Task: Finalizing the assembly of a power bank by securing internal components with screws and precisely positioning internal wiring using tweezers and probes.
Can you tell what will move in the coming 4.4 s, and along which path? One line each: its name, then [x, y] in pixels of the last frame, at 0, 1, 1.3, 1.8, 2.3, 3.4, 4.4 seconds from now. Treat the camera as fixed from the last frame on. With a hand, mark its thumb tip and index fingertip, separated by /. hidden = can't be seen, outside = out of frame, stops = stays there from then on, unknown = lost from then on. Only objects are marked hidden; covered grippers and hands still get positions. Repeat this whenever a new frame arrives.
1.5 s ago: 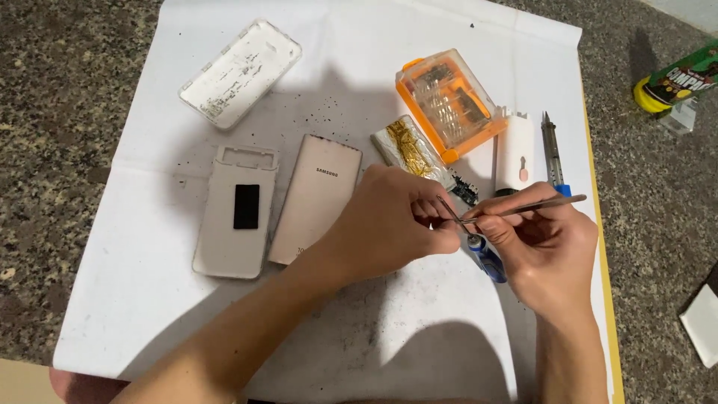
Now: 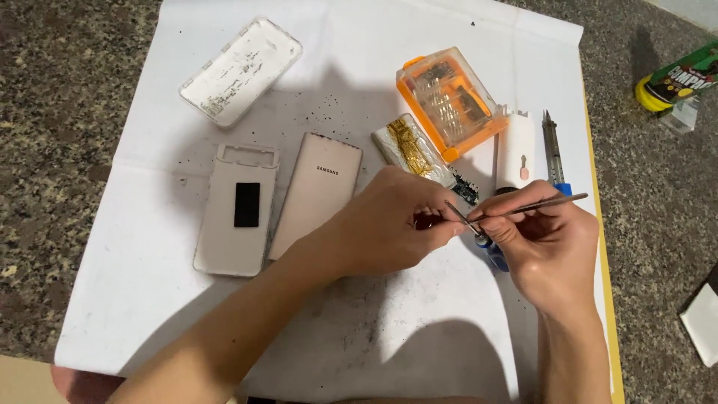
pale pink Samsung power bank: [317, 195] [317, 195] [317, 195] [317, 195] [317, 195] [421, 182] [457, 230]
blue-handled screwdriver: [482, 239] [479, 236] [467, 232] [475, 255] [455, 291] stops
metal tweezers: [527, 209] [529, 199] [537, 196] [535, 191] [539, 199] [471, 267] [471, 267]
left hand: [461, 225]/[434, 237] [461, 209]/[457, 220] [454, 199]/[449, 211] [445, 236]/[436, 249] [423, 238]/[417, 236] [431, 199]/[445, 90] [462, 244]/[457, 203]
right hand: [483, 214]/[489, 217] [493, 210]/[508, 204] [504, 208]/[520, 198] [505, 205]/[521, 191] [501, 204]/[524, 207] [447, 285]/[469, 277] [516, 229]/[546, 206]

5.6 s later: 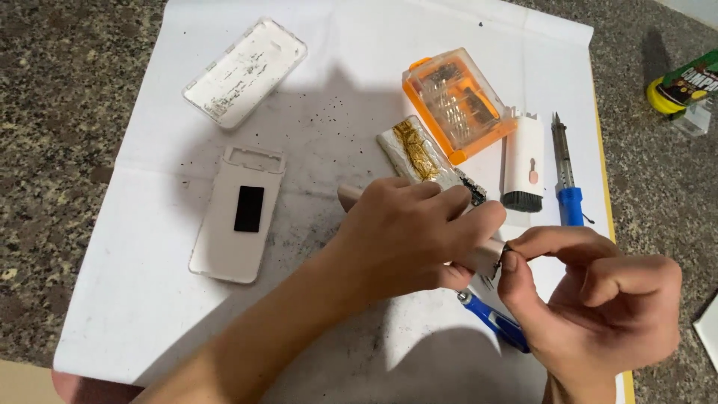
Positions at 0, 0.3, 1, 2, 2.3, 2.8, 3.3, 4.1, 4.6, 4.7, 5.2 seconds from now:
pale pink Samsung power bank: [482, 257] [481, 253] [480, 246] [475, 247] [472, 252] [474, 248] [483, 258] [417, 170] [417, 201] [426, 208] [435, 227]
blue-handled screwdriver: [470, 302] [470, 302] [470, 302] [470, 302] [470, 302] [470, 302] [470, 302] [470, 302] [492, 305] [521, 271] [531, 245]
left hand: [452, 244]/[471, 221] [453, 242]/[473, 218] [457, 233]/[472, 210] [455, 247]/[469, 218] [464, 242]/[476, 227] [475, 246]/[486, 213] [474, 255]/[507, 210] [440, 214]/[413, 120] [435, 248]/[456, 170] [438, 253]/[464, 180] [443, 266]/[484, 182]
right hand: [507, 256]/[591, 306] [511, 270]/[590, 283] [505, 251]/[591, 264] [507, 241]/[580, 272] [521, 247]/[510, 202] [521, 249]/[498, 222] [515, 244]/[504, 254] [476, 258]/[489, 266] [486, 286]/[472, 285] [526, 262]/[497, 261] [518, 241]/[511, 242]

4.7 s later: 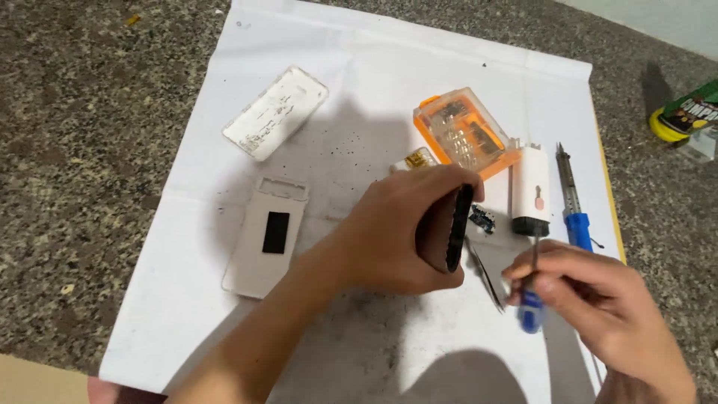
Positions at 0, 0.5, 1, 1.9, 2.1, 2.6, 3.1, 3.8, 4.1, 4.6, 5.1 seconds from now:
pale pink Samsung power bank: [442, 228] [449, 247] [443, 255] [434, 259] [434, 258] [443, 276] [443, 271] [441, 267] [439, 269] [441, 268] [443, 256]
blue-handled screwdriver: [532, 287] [539, 264] [529, 267] [521, 272] [521, 271] [513, 282] [525, 282] [526, 278] [523, 281] [526, 280] [536, 281]
left hand: [453, 270]/[475, 204] [458, 284]/[493, 205] [449, 280]/[473, 223] [437, 293]/[467, 231] [437, 294]/[470, 226] [440, 312]/[469, 252] [439, 305]/[468, 244] [441, 305]/[474, 243] [438, 308]/[465, 247] [442, 309]/[474, 241] [450, 301]/[481, 246]
right hand: [537, 281]/[510, 279] [528, 260]/[522, 261] [520, 268]/[515, 268] [517, 274]/[509, 265] [514, 273]/[507, 264] [501, 281]/[493, 277] [516, 284]/[510, 276] [520, 281]/[512, 272] [514, 282]/[506, 277] [517, 281]/[511, 277] [524, 280]/[519, 280]

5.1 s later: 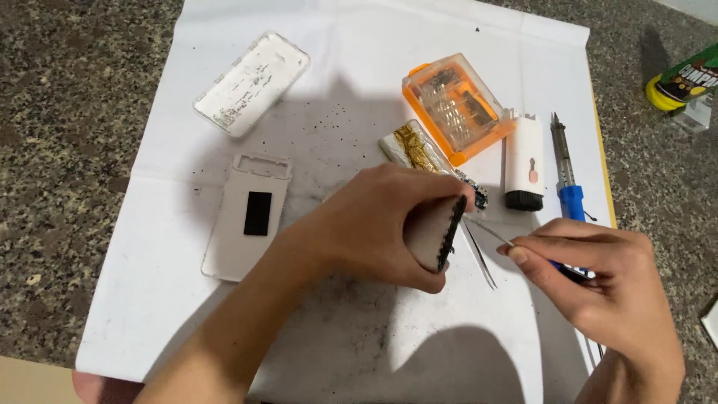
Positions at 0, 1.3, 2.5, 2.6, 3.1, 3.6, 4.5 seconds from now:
pale pink Samsung power bank: [431, 231] [425, 201] [432, 212] [434, 214] [434, 210] [430, 202] [418, 176]
blue-handled screwdriver: [527, 254] [543, 202] [532, 208] [532, 208] [533, 214] [547, 204] [526, 175]
left hand: [438, 277]/[471, 220] [441, 245]/[495, 184] [443, 260]/[480, 213] [442, 261]/[478, 217] [455, 261]/[479, 212] [448, 253]/[489, 196] [444, 224]/[452, 143]
right hand: [515, 254]/[510, 253] [557, 212]/[551, 189] [538, 208]/[539, 223] [535, 215]/[539, 225] [528, 221]/[532, 235] [564, 206]/[553, 196] [504, 185]/[514, 148]

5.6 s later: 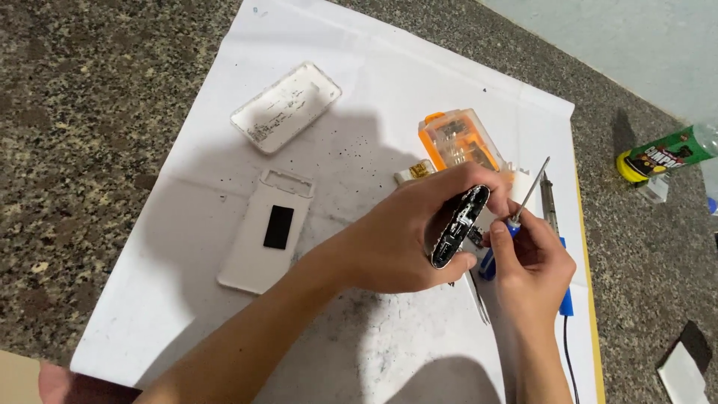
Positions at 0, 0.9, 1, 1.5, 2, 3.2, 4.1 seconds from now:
pale pink Samsung power bank: [455, 227] [456, 229] [457, 227] [456, 226] [449, 218] [462, 241] [474, 260]
blue-handled screwdriver: [513, 224] [506, 224] [506, 223] [502, 224] [517, 225] [509, 289] [509, 289]
metal tweezers: [478, 296] [478, 296] [478, 296] [478, 296] [478, 296] [483, 293] [561, 301]
left hand: [464, 258]/[494, 216] [468, 253]/[485, 218] [470, 254]/[487, 216] [469, 250]/[486, 211] [471, 253]/[472, 203] [474, 260]/[468, 210] [487, 245]/[476, 237]
right hand: [497, 223]/[504, 202] [493, 227]/[501, 205] [493, 226]/[501, 204] [491, 228]/[500, 206] [503, 228]/[514, 204] [483, 291]/[484, 288] [561, 308]/[573, 315]

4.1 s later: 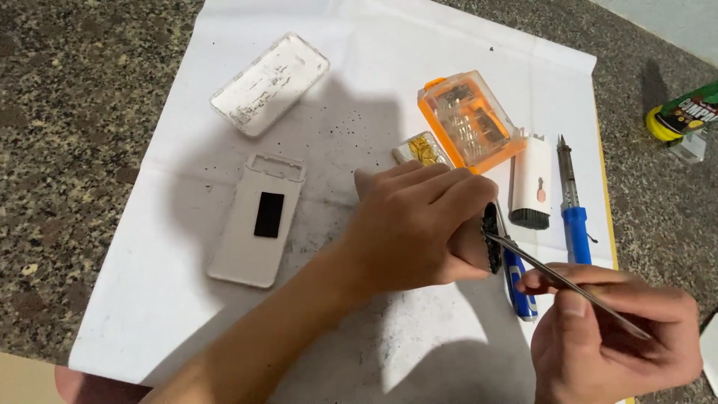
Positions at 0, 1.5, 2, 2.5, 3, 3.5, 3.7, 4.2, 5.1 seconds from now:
pale pink Samsung power bank: [473, 238] [479, 250] [482, 253] [485, 262] [485, 268] [486, 256] [488, 258] [486, 259] [473, 225]
metal tweezers: [567, 285] [571, 283] [566, 281] [592, 281] [602, 285] [590, 279] [592, 280] [596, 282] [564, 290]
left hand: [490, 221]/[475, 212] [481, 221]/[482, 223] [478, 226]/[480, 223] [478, 227]/[492, 227] [483, 237]/[490, 235] [479, 220]/[481, 223] [489, 228]/[489, 225] [488, 234]/[487, 226] [460, 223]/[462, 202]
right hand: [575, 287]/[590, 294] [541, 274]/[558, 274] [530, 270]/[544, 272] [525, 263]/[539, 262] [525, 266]/[527, 257] [532, 256]/[525, 249] [536, 265]/[535, 251] [545, 271]/[539, 256] [498, 256]/[509, 240]

